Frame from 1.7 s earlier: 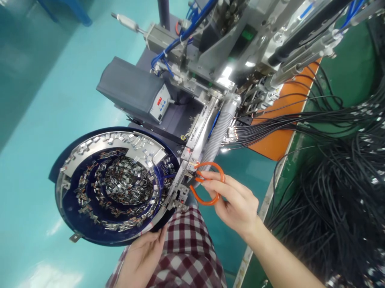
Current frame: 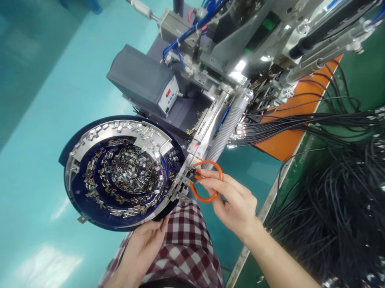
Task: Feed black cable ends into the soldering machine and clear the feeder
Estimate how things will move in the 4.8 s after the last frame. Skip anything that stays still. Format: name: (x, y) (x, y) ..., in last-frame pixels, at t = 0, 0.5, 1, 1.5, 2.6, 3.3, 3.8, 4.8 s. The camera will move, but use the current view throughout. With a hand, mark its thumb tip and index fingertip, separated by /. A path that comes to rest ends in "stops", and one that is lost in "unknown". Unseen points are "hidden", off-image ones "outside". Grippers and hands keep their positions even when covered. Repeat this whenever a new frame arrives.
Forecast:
orange-handled scissors: (203, 180) (204, 179) (204, 177) (216, 170) (312, 236) stops
right hand: (214, 186)/(203, 185) (216, 184)/(203, 183) (215, 182)/(205, 180) (225, 175)/(222, 170) (211, 170)/(200, 163) (193, 154)/(192, 149) (194, 155)/(191, 150) (190, 152)/(189, 149)

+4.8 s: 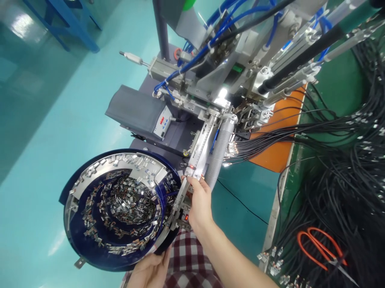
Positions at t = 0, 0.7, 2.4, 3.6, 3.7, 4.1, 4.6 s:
right hand: (189, 177)/(188, 173) (188, 174)/(189, 172) (207, 160)/(200, 159) (139, 244)/(122, 242) (131, 242)/(115, 239) (200, 223)/(195, 216) (203, 208)/(183, 204)

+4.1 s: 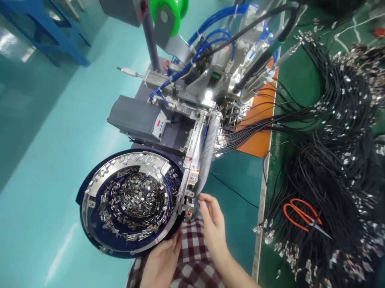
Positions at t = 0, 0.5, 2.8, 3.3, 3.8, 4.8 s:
left hand: (173, 242)/(172, 223) (82, 240)/(105, 224) unknown
right hand: (200, 202)/(196, 198) (202, 193)/(185, 194) (205, 176)/(206, 176) (209, 205)/(208, 206) unknown

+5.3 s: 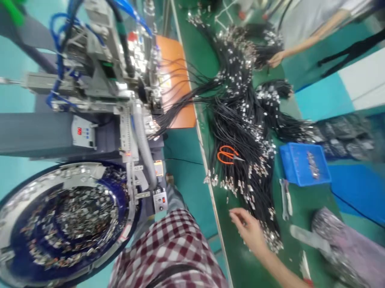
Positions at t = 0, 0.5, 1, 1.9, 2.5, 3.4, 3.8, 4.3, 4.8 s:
orange-handled scissors: (230, 156) (232, 157) (233, 159) (153, 199) (153, 197) (154, 166) (144, 165) stops
right hand: (232, 214)/(229, 214) (232, 162)/(228, 157) (226, 161)/(226, 157) (151, 191)/(150, 195) (151, 188)/(150, 194) (157, 165)/(153, 162) (143, 166)/(138, 162) (141, 166)/(133, 162) (140, 168)/(134, 163)

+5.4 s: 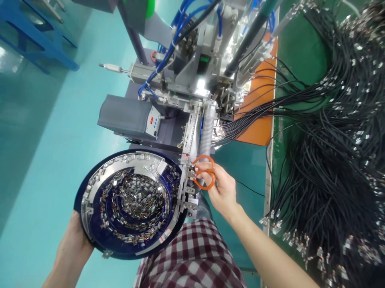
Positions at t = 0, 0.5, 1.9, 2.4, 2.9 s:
orange-handled scissors: (201, 171) (200, 171) (196, 208) stops
right hand: (205, 174)/(199, 167) (203, 173)/(197, 166) (196, 202)/(194, 203) stops

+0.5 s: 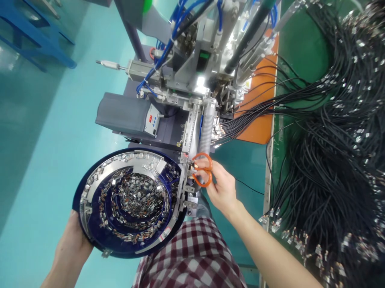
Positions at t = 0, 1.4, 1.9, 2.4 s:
orange-handled scissors: (200, 170) (195, 207) stops
right hand: (203, 172)/(196, 166) (196, 201)/(194, 202) stops

